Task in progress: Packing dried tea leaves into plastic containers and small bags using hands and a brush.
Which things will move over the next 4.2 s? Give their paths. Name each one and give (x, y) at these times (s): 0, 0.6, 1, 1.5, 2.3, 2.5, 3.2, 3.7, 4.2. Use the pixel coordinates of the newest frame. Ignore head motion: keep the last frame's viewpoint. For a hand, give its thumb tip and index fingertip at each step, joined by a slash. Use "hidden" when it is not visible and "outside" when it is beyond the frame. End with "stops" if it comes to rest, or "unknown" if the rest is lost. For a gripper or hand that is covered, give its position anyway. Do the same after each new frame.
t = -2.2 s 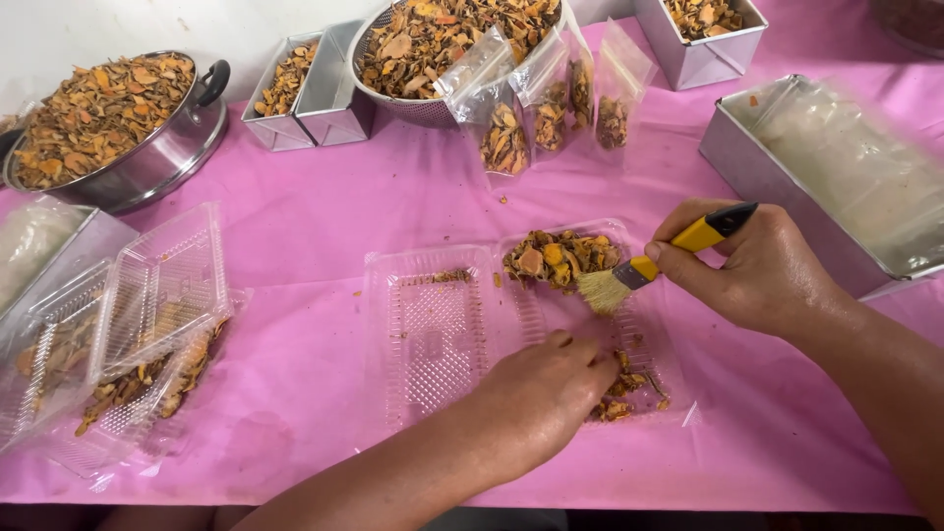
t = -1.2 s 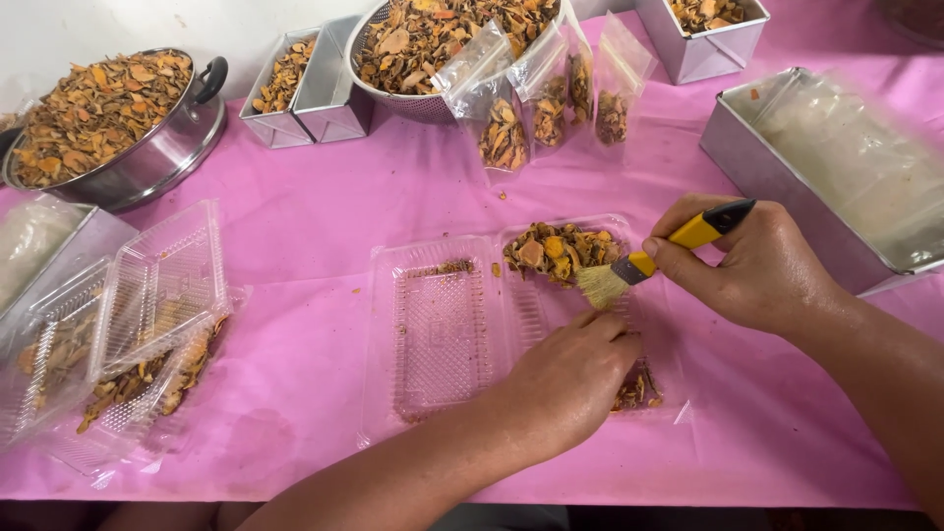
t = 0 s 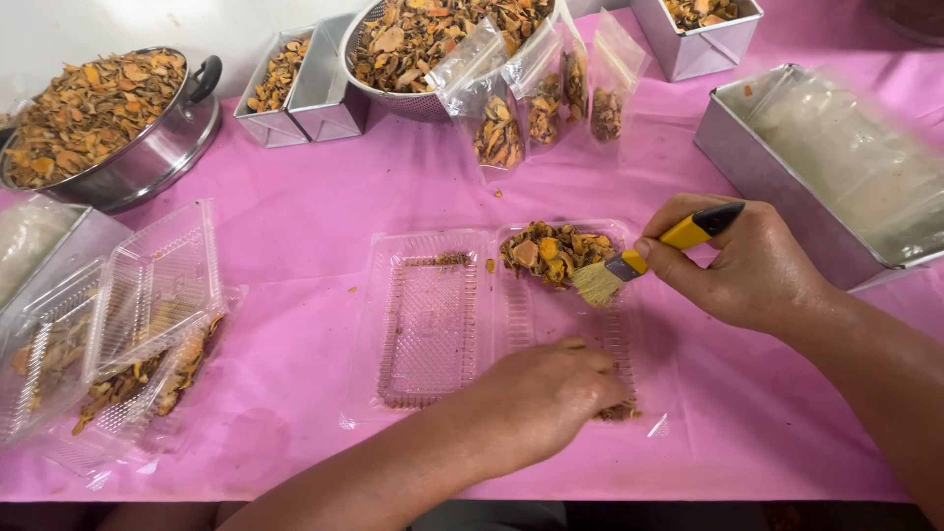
yellow-handled brush: (655, 251) (654, 251) (654, 252) (665, 246) (661, 254) (675, 230) (673, 233) (656, 252) (653, 254)
pinch of dried tea leaves: hidden hidden hidden (560, 380) (539, 303) (527, 256) (546, 236) hidden hidden
left hand: (590, 401)/(616, 415) (532, 393)/(572, 403) (538, 407)/(546, 422) (548, 387)/(567, 387) (535, 299)/(531, 284) (520, 262)/(518, 248) (538, 242)/(545, 246) (530, 296)/(536, 306) (507, 340)/(531, 291)
right hand: (642, 244)/(645, 252) (644, 244)/(644, 253) (646, 245)/(646, 254) (658, 237)/(659, 245) (668, 229)/(666, 234) (681, 205)/(680, 211) (670, 214)/(669, 225) (646, 238)/(650, 257) (645, 242)/(648, 263)

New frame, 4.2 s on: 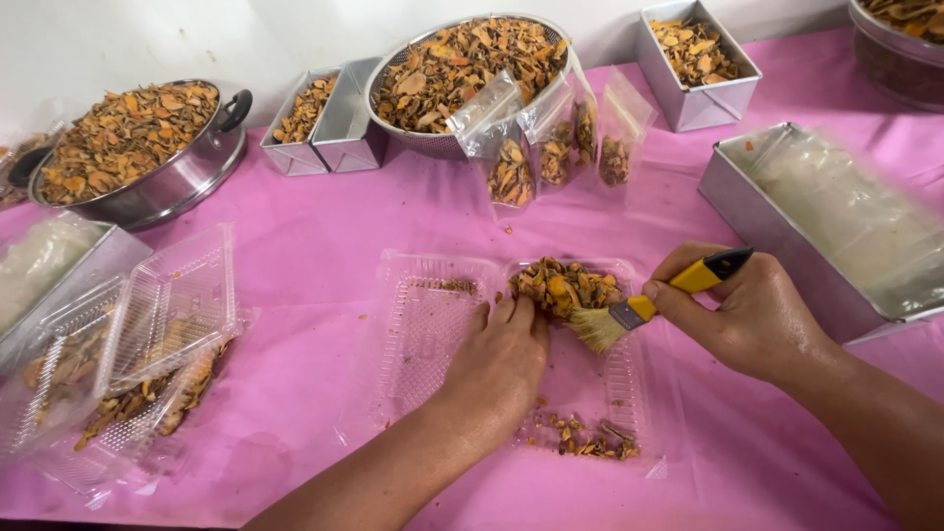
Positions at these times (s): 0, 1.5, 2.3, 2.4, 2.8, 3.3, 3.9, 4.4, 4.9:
clear plastic clamshell container with tea leaves: (509, 351) (509, 351) (493, 342) (491, 340) (489, 335) (494, 322) (491, 345) (497, 355) (497, 355)
pinch of dried tea leaves: hidden hidden hidden hidden hidden (512, 421) (558, 435) (532, 366) (534, 319)
left hand: (510, 377)/(535, 328) (592, 429)/(622, 418) (559, 465)/(582, 470) (545, 453)/(580, 462) (519, 449)/(569, 457) (483, 416)/(525, 426) (537, 440)/(531, 446) (547, 355)/(554, 336) (530, 327)/(534, 310)
right hand: (649, 287)/(652, 308) (643, 291)/(646, 311) (643, 295)/(643, 310) (641, 296)/(640, 311) (642, 297)/(640, 308) (643, 296)/(643, 309) (645, 294)/(641, 311) (663, 295)/(659, 290) (654, 284)/(654, 302)

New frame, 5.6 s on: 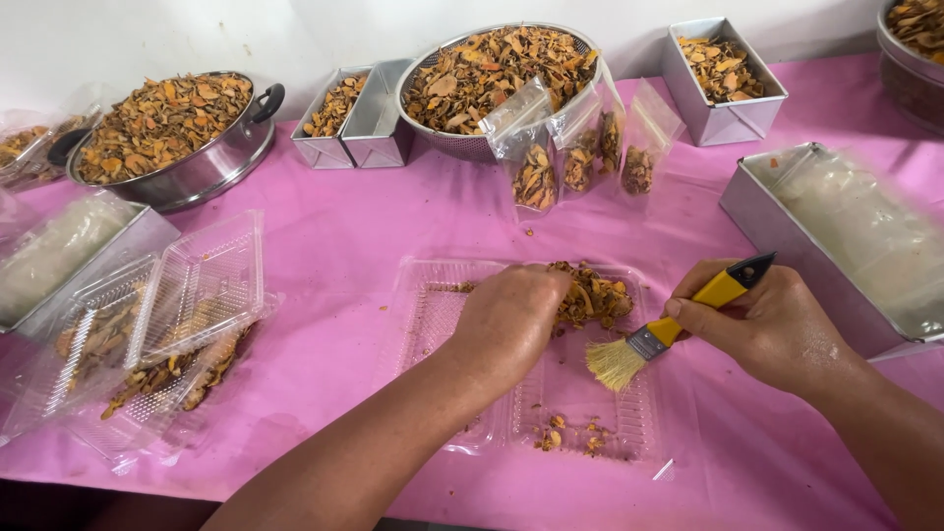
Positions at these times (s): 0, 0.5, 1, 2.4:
yellow-handled brush: (679, 322) (677, 321) (673, 318) (670, 360)
left hand: (511, 315)/(539, 321) (518, 433)/(524, 447) (518, 437)/(528, 453) (492, 302)/(508, 318)
right hand: (669, 307)/(674, 323) (669, 309)/(675, 326) (669, 308)/(671, 322) (661, 350)/(662, 356)

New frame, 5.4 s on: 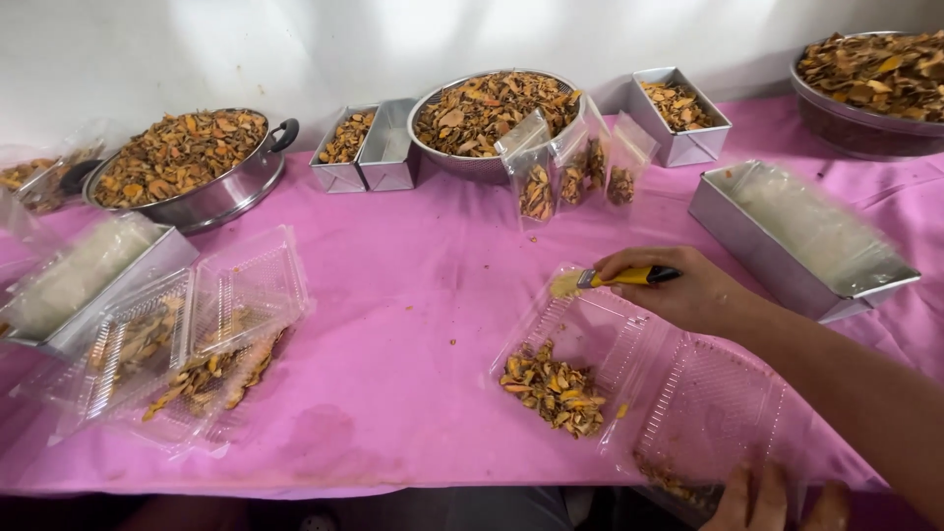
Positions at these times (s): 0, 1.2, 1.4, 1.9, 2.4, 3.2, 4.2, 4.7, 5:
yellow-handled brush: (612, 277) (627, 275) (611, 319) (620, 287) (649, 315) (655, 323) stops
clear plastic clamshell container with tea leaves: (649, 386) (642, 340) (649, 354) stops
small empty clear zip bag: hidden hidden hidden hidden hidden (818, 115) (524, 267) (533, 273) (532, 276)
left hand: (859, 527)/(845, 488) (506, 373)/(505, 376) (508, 379)/(506, 384) (514, 387)/(513, 363) (511, 390)/(519, 371) (554, 253)/(547, 225) (574, 333)/(548, 192) (578, 340)/(552, 200) (584, 351)/(558, 209)
right hand: (613, 290)/(601, 284) (628, 291)/(617, 287) (620, 333)/(601, 327) (629, 302)/(602, 289) (660, 376)/(625, 329) (857, 145)/(845, 143) (555, 234)/(551, 206) (584, 277)/(575, 276) (574, 277)/(582, 281)

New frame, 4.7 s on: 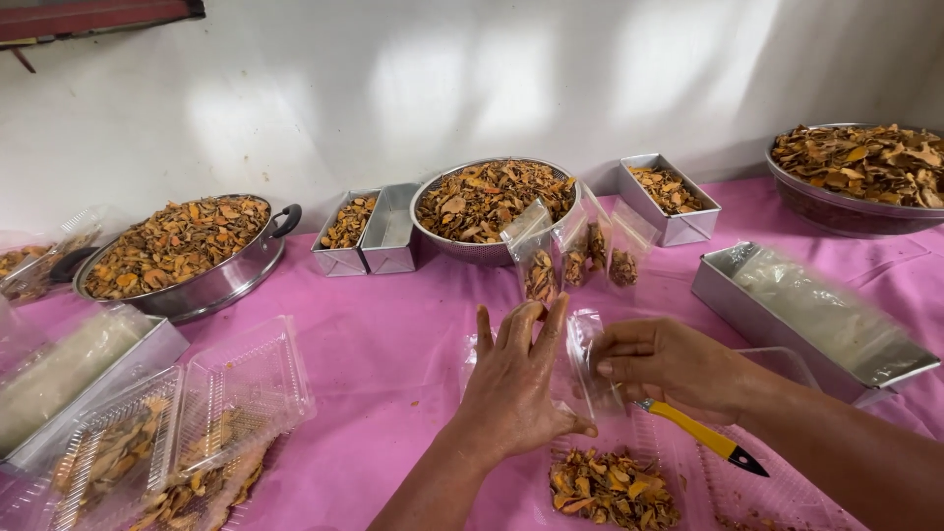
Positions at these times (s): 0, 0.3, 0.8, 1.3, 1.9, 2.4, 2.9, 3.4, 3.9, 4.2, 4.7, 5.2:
small empty clear zip bag: (546, 369) (546, 372) (559, 371) (549, 360) (535, 366) (551, 353) (601, 321) (541, 363) (535, 369) (534, 365) (530, 368) (484, 375)
left hand: (597, 439)/(561, 295) (607, 455)/(568, 303) (608, 454)/(577, 294) (615, 434)/(567, 293) (610, 422)/(583, 306) (599, 414)/(579, 302) (595, 428)/(543, 287) (595, 397)/(574, 305) (598, 431)/(579, 321) (598, 422)/(582, 316) (586, 411)/(580, 317) (509, 394)/(533, 317)
right hand: (600, 373)/(589, 371) (589, 372)/(598, 376) (625, 358)/(609, 364) (619, 348)/(602, 354) (578, 388)/(547, 362) (597, 345)/(582, 348) (627, 325)/(600, 303) (581, 367)/(561, 356) (583, 396)/(569, 383) (576, 382)/(585, 390) (581, 386)/(559, 360) (650, 493)/(591, 461)

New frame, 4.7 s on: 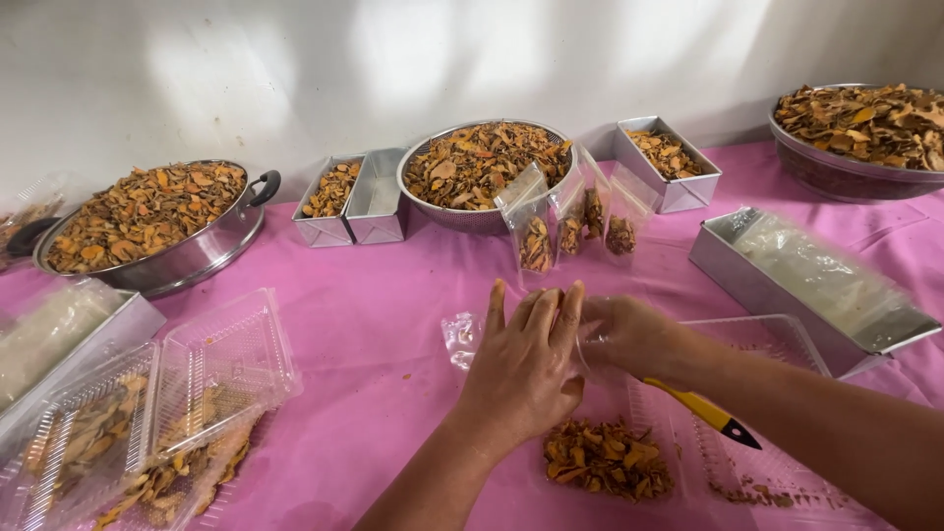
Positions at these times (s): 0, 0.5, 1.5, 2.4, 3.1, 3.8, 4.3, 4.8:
yellow-handled brush: (681, 398) (681, 398) (681, 398) (681, 398) (681, 398) (681, 398) (643, 371) (746, 378)
small empty clear zip bag: (524, 339) (475, 346) (493, 346) (502, 347) (505, 337) (526, 333) (500, 326) (499, 330)
pinch of dried tea leaves: hidden hidden (607, 423) (611, 369) (606, 280) hidden hidden hidden
left hand: (580, 382)/(576, 285) (501, 366)/(526, 287) (544, 397)/(527, 288) (542, 400)/(533, 293) (562, 382)/(539, 278) (584, 369)/(537, 271) (564, 357)/(518, 261) (550, 363)/(518, 265)
right hand: (576, 356)/(553, 330) (642, 461)/(584, 430) (620, 431)/(578, 411) (618, 362)/(605, 357) (624, 267)/(610, 261) (570, 287)/(558, 287) (674, 400)/(663, 385) (788, 407)/(771, 388)

